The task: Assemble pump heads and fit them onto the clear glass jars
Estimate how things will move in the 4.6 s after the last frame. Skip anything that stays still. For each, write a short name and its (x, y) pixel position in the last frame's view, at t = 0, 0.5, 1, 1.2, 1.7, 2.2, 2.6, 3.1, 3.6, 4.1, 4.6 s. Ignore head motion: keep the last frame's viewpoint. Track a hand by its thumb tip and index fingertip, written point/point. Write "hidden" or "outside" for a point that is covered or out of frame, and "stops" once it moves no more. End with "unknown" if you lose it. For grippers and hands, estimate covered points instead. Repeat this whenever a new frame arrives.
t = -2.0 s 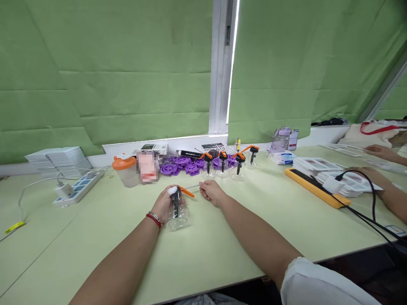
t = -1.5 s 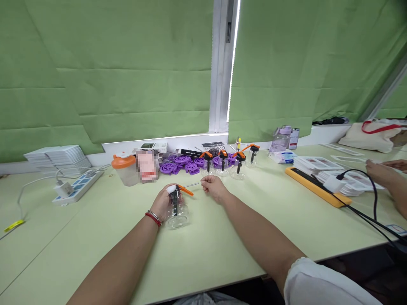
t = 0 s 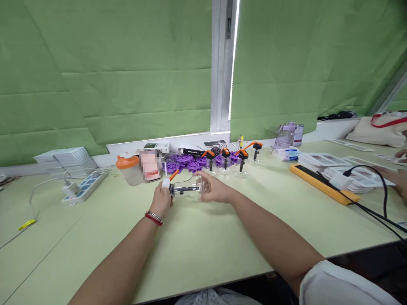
clear glass jar: (194, 188) (191, 187) (191, 188) (195, 190) (229, 178) (243, 178) stops
black pump head with metal spout: (172, 190) (169, 190) (169, 189) (172, 191) (163, 189) (168, 192) (177, 195) (184, 189) (184, 193) stops
orange pump lever: (174, 175) (170, 175) (172, 174) (174, 176) (162, 176) (170, 178) (180, 179) (190, 207) stops
black pump tube: (189, 189) (186, 187) (188, 189) (189, 191) (179, 182) (185, 187) (189, 193) (197, 189) (197, 194) stops
left hand: (169, 179)/(171, 188) (165, 180)/(168, 188) (166, 180)/(169, 188) (169, 180)/(171, 188) (160, 180)/(160, 189) (168, 182)/(167, 191) (177, 182)/(177, 192) (190, 194)/(184, 185) (190, 196)/(187, 196) stops
right hand: (199, 196)/(193, 178) (194, 194)/(191, 173) (193, 195)/(191, 170) (192, 199)/(191, 177) (226, 187)/(233, 173) (236, 185)/(251, 172) (201, 197)/(193, 190) (202, 187)/(201, 195) (201, 195)/(198, 191) stops

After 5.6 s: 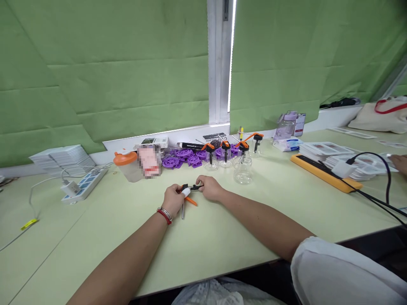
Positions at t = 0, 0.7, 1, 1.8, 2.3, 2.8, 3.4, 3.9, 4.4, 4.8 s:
black pump head with metal spout: (185, 188) (185, 187) (185, 187) (185, 187) (185, 187) (185, 187) (181, 187) (177, 185) (173, 187) (173, 187)
orange pump lever: (191, 201) (191, 201) (191, 201) (191, 201) (191, 201) (190, 201) (186, 201) (184, 197) (176, 190) (176, 190)
black pump tube: (196, 187) (196, 188) (197, 187) (197, 187) (197, 187) (197, 187) (199, 187) (210, 185) stops
left hand: (191, 189)/(186, 191) (191, 190)/(186, 191) (190, 190)/(186, 191) (191, 189)/(187, 191) (191, 190)/(187, 191) (190, 190)/(187, 191) (186, 188)/(182, 190) (182, 186)/(172, 184) (206, 190)/(207, 189) (199, 189)/(201, 191)
right hand: (201, 189)/(196, 186) (200, 189)/(197, 185) (200, 190)/(196, 187) (201, 190)/(197, 186) (201, 190)/(197, 184) (201, 190)/(198, 185) (202, 191)/(198, 186) (213, 187)/(211, 185) (214, 185)/(212, 185) (215, 185)/(211, 184)

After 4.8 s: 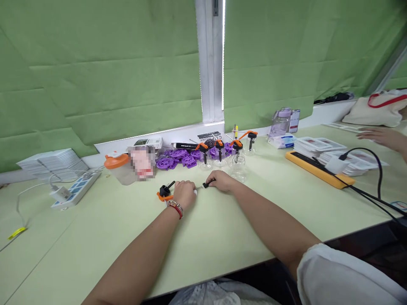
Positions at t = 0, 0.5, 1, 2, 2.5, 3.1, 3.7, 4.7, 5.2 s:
left hand: (193, 190)/(196, 192) (196, 182)/(200, 184) (199, 179)/(204, 180) (204, 186)/(204, 185) (202, 186)/(203, 185) (188, 181)/(193, 177) (187, 189)/(193, 189) (183, 182)/(189, 180) (167, 195)/(162, 192)
right hand: (210, 185)/(206, 185) (208, 187)/(203, 182) (208, 187)/(203, 182) (207, 179)/(206, 182) (208, 180)/(202, 182) (211, 181)/(206, 182) (211, 181)/(206, 182) (211, 181)/(206, 182) (203, 178)/(199, 178)

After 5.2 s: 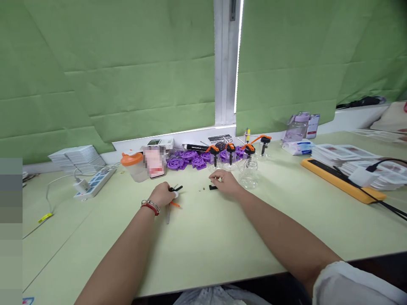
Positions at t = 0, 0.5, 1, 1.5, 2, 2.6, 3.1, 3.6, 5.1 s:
black pump head with metal spout: (172, 191) (187, 196) (192, 203) (190, 195) (172, 179) (173, 185) (184, 191) (199, 172) (142, 191)
orange pump lever: (176, 205) (174, 210) (179, 203) (171, 209) (160, 193) (165, 198) (174, 205) (168, 199) (173, 202)
thin metal pin: hidden hidden hidden hidden (199, 187) (193, 194) stops
left hand: (177, 194)/(172, 192) (186, 202)/(189, 190) (193, 209)/(197, 201) (193, 198)/(197, 196) (174, 182)/(175, 179) (177, 188)/(174, 183) (191, 197)/(189, 186) (175, 188)/(175, 185) (140, 199)/(140, 200)
right hand: (213, 180)/(209, 180) (193, 203)/(189, 192) (194, 196)/(201, 203) (198, 198)/(196, 197) (207, 189)/(205, 193) (194, 202)/(195, 205) (193, 193)/(197, 200) (207, 179)/(208, 187) (229, 170)/(225, 169)

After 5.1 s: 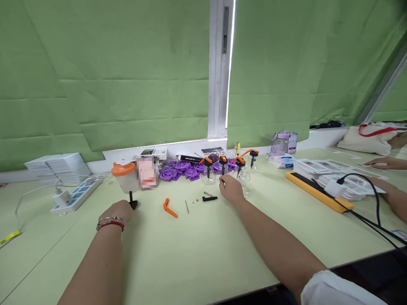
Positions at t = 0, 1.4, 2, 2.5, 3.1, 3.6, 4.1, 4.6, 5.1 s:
clear glass jar: (209, 176) (198, 216) (175, 242) (173, 238) (172, 235) (171, 235) (177, 220) (183, 206) (191, 200)
black pump head with orange lever: (208, 162) (189, 188) (176, 208) (174, 207) (173, 204) (171, 203) (167, 199) (163, 194) (170, 199)
left hand: (130, 212)/(129, 214) (189, 198)/(181, 179) (184, 204)/(185, 202) (181, 202)/(182, 201) (179, 201)/(181, 201) (176, 198)/(179, 200) unknown
right hand: (222, 182)/(218, 180) (184, 208)/(197, 197) (198, 187)/(203, 197) (197, 191)/(201, 197) (197, 195)/(199, 195) (198, 195)/(200, 193) (198, 205)/(197, 207) (200, 189)/(193, 206) (194, 205)/(194, 190)

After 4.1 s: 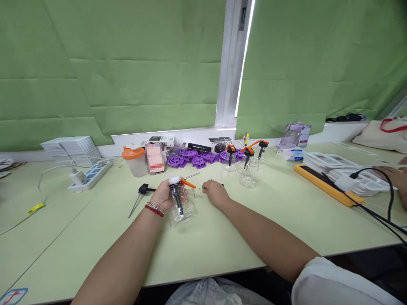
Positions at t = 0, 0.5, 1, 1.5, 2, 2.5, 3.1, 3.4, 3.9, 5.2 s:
clear glass jar: (187, 201) (192, 189) (201, 184) (199, 184) (201, 184) (217, 185) (265, 183) stops
black pump head with orange lever: (175, 183) (171, 178) (178, 183) (175, 182) (176, 182) (172, 182) (177, 182) (181, 181) (197, 168) (191, 194)
right hand: (205, 191)/(203, 193) (209, 175)/(201, 190) (203, 189)/(203, 176) (202, 195)/(200, 175) (205, 182)/(203, 170) (227, 192)/(218, 187) (257, 190)/(274, 179) (243, 190)/(254, 168) (213, 172)/(208, 175) (204, 194)/(201, 190)

